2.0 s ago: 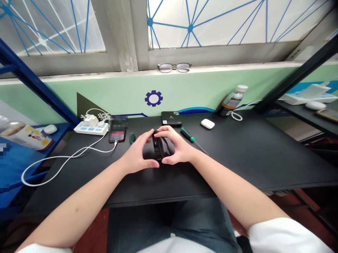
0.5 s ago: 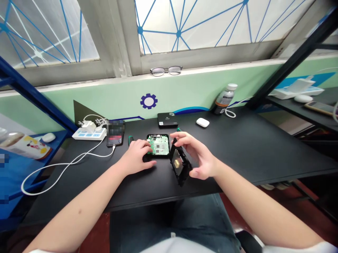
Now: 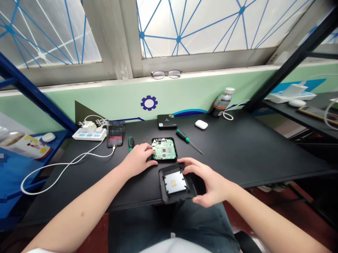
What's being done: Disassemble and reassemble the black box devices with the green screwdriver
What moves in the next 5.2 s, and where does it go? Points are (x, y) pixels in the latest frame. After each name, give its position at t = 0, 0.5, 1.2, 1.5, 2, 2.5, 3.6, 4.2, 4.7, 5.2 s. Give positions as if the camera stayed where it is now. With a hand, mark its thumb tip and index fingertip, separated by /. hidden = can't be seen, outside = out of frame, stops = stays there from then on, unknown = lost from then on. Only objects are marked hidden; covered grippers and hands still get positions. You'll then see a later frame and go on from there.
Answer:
black plastic case shell: (164, 150) (160, 144) (158, 144) (160, 142) stops
black cover with metal plate: (176, 183) (167, 170) stops
green circuit board: (164, 149) (160, 143) (159, 143) (161, 140) (159, 143) (161, 149) (160, 154) (157, 147) (178, 137) (179, 139)
left hand: (154, 161)/(155, 155) (151, 153)/(153, 146) (138, 143)/(141, 140) (138, 143)/(141, 142) (141, 145)/(142, 138) (148, 151)/(147, 143) (140, 147)/(146, 146) (137, 146)/(141, 144) (146, 150)/(147, 147) (148, 150)/(147, 147)
right hand: (193, 200)/(183, 175) (182, 184)/(174, 167) (174, 153)/(169, 153) (170, 148)/(166, 149) (170, 150)/(166, 151) (155, 144)/(155, 145) (164, 138)/(164, 137) (181, 127)/(182, 127) (179, 130)/(177, 124) (182, 131)/(180, 128)

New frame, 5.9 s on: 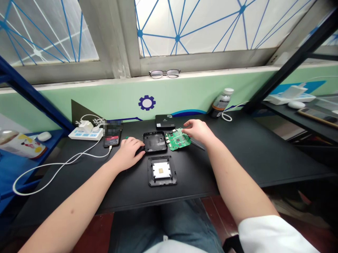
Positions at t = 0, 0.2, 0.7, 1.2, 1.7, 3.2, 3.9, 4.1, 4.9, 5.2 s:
green circuit board: (178, 139) (178, 138) (177, 139) (178, 139) (178, 138) (177, 139) (166, 147) stops
green and black screwdriver: (197, 145) (195, 146) (192, 149) (188, 150) (185, 150) (185, 150) (189, 139) (189, 140) (155, 146) (157, 145)
left hand: (143, 151)/(144, 148) (143, 151)/(144, 148) (143, 151)/(146, 147) (143, 150)/(146, 147) (145, 150)/(146, 147) (152, 165)/(155, 152) (152, 175)/(156, 156) (152, 175)/(155, 157) (154, 175)/(156, 160) (155, 174)/(156, 162)
right hand: (183, 132)/(184, 128) (184, 132)/(185, 129) (183, 131)/(182, 128) (186, 130)/(181, 127) (182, 130)/(184, 128) (182, 129)/(184, 128) (188, 129)/(182, 129) (182, 132)/(182, 130) (155, 147)/(152, 139) (157, 145)/(154, 137)

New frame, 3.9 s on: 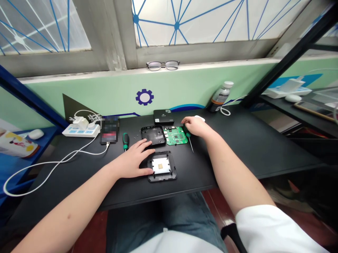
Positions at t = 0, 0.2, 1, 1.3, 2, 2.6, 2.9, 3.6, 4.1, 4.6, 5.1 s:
green and black screwdriver: (187, 134) (187, 136) (154, 142) (155, 141) (154, 143) (157, 142) (156, 145) (153, 145) (154, 144) (158, 143) (154, 141)
left hand: (151, 172)/(155, 152) (151, 171)/(154, 153) (153, 171)/(154, 156) (154, 170)/(154, 158) (154, 168)/(155, 157) (151, 161)/(153, 161) stops
right hand: (187, 124)/(180, 125) (181, 127)/(180, 126) (154, 143)/(150, 134) (155, 141)/(153, 133) (154, 143)/(151, 135) (152, 144)/(152, 138) (154, 150)/(147, 141) (160, 146)/(155, 144) (161, 139)/(147, 140) (158, 143)/(154, 136) (153, 148)/(157, 139)

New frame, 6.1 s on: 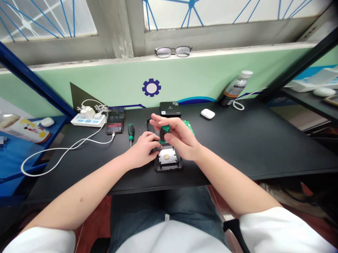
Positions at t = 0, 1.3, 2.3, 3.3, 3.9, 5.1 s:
green and black screwdriver: (164, 134) (168, 125) (160, 140) stops
left hand: (157, 151)/(161, 152) (138, 131)/(145, 125) (154, 161)/(161, 154) (157, 163)/(163, 153) stops
right hand: (166, 136)/(158, 127) (165, 129)/(171, 116) (156, 147)/(159, 132) (156, 148)/(158, 133) (154, 151)/(159, 137) (163, 146)/(159, 134)

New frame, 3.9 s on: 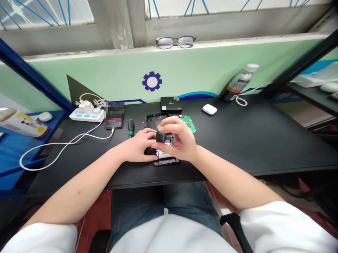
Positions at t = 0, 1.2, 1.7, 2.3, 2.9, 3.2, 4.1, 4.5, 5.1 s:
green and black screwdriver: (160, 137) (162, 136) (162, 136) (161, 136) (159, 136) (164, 135) (164, 133) (161, 136) (178, 118)
left hand: (157, 158)/(162, 149) (157, 157)/(161, 149) (157, 158)/(162, 147) (157, 157)/(162, 146) (156, 157)/(163, 146) (156, 157)/(161, 146) (156, 156)/(161, 147) (156, 156)/(159, 157) (142, 130)/(145, 131)
right hand: (153, 146)/(159, 132) (163, 141)/(159, 129) (162, 144)/(164, 133) (170, 130)/(164, 132) (170, 129)/(158, 131) (161, 144)/(168, 129) (162, 138)/(160, 126) (161, 140)/(153, 128) (176, 115)/(179, 102)

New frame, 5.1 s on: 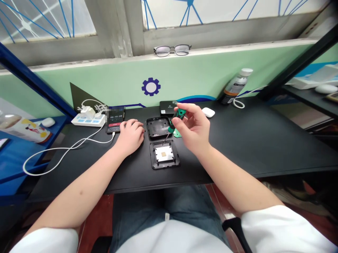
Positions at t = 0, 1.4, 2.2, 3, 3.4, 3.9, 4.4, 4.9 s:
green and black screwdriver: (175, 122) (170, 128) (170, 128) (170, 130) (168, 134) (166, 132) (169, 132) (171, 131)
left hand: (142, 134)/(145, 135) (158, 160)/(154, 154) (162, 159)/(160, 152) (160, 160)/(163, 154) (161, 159)/(163, 157) (161, 160)/(164, 156) stops
right hand: (174, 120)/(176, 107) (166, 129)/(164, 120) (166, 130)/(163, 121) (164, 131)/(162, 123) (164, 138)/(158, 132) (172, 130)/(166, 130) (175, 125)/(168, 127) (172, 128)/(168, 125)

